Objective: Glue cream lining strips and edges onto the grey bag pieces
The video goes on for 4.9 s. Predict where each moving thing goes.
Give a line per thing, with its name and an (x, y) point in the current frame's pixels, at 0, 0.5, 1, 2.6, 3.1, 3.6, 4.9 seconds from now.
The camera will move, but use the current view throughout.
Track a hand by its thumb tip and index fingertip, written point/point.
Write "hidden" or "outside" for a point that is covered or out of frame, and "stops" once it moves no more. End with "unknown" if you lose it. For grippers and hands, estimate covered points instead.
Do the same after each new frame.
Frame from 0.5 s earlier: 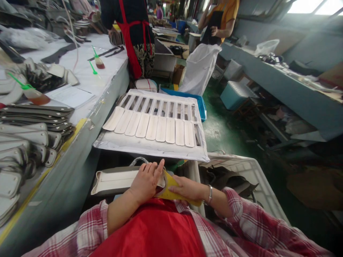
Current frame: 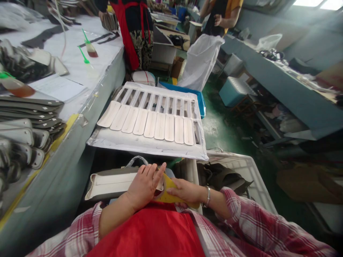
yellow forked scraper tool: (171, 191) (167, 191) (164, 190) hidden (178, 154) hidden (96, 157)
left hand: (156, 182)/(165, 164) (152, 184)/(164, 167) (151, 192)/(162, 169) (155, 195)/(157, 170) (155, 198)/(157, 172) (155, 199)/(158, 171) (67, 168)/(99, 165)

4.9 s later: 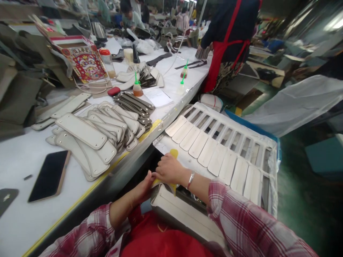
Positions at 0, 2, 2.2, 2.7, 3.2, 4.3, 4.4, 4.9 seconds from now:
yellow forked scraper tool: (170, 171) (171, 175) (173, 175) (176, 182) (178, 187) (180, 186) (180, 184) (184, 186)
grey bag with cream bottom: (188, 216) (188, 223) (189, 222) (184, 217) (182, 219) (183, 219) (182, 217) (178, 209)
left hand: (151, 169)/(168, 179) (153, 178)/(160, 185) (155, 179)/(162, 191) (161, 179)/(161, 194) (163, 180)/(171, 184) (172, 198)/(176, 192) (172, 199)/(177, 192) (178, 204)/(182, 184)
right hand: (152, 174)/(160, 174) (151, 180)/(159, 181) (153, 178)/(159, 181) (156, 174)/(162, 181) (158, 175)/(164, 184) (159, 174)/(167, 180) (159, 174)/(167, 180) (164, 175)/(169, 180)

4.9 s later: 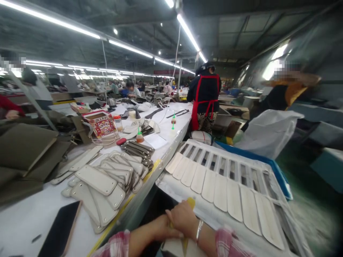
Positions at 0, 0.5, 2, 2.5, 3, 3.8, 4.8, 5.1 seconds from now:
yellow forked scraper tool: (187, 221) hidden hidden hidden outside outside outside outside
grey bag with cream bottom: (185, 249) outside hidden (186, 241) outside outside outside outside
left hand: (183, 240)/(185, 219) (163, 253)/(156, 237) unknown

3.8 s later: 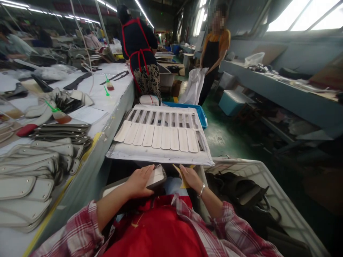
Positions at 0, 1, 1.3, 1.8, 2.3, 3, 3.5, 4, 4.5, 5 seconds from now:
yellow forked scraper tool: (183, 178) (180, 183) (174, 171) (170, 166) stops
left hand: (152, 191)/(155, 166) (156, 194)/(151, 167) (160, 179)/(163, 164) (157, 155)/(166, 168) (151, 149)/(165, 161) (157, 156)/(158, 170) (158, 163)/(160, 169) (157, 163)/(161, 168) (157, 162)/(159, 170) (156, 163)/(158, 172)
right hand: (181, 165)/(181, 177) (181, 171)/(181, 183) (173, 160)/(174, 168) (163, 156)/(168, 164) (159, 156)/(164, 162) (157, 157)/(162, 163) (160, 156)/(164, 166) (158, 158)/(162, 164) stops

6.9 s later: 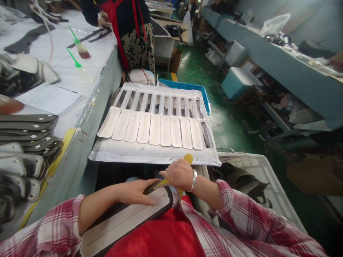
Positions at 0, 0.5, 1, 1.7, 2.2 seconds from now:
yellow forked scraper tool: (178, 176) (173, 170) (181, 189) (160, 203) (199, 163)
left hand: (155, 202)/(162, 180) (168, 190)/(169, 186) (159, 200)/(159, 181) (139, 234)/(139, 201) unknown
right hand: (160, 173)/(169, 177) (151, 177)/(162, 177) (172, 167)/(176, 180) (167, 170)/(161, 191) (197, 156)/(198, 160)

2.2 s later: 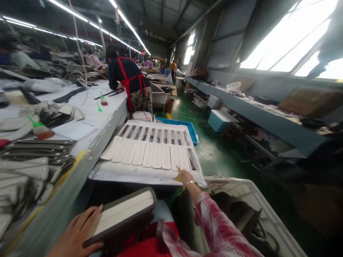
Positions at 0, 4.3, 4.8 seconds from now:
grey and cream studded base panel: hidden (97, 197) (87, 197)

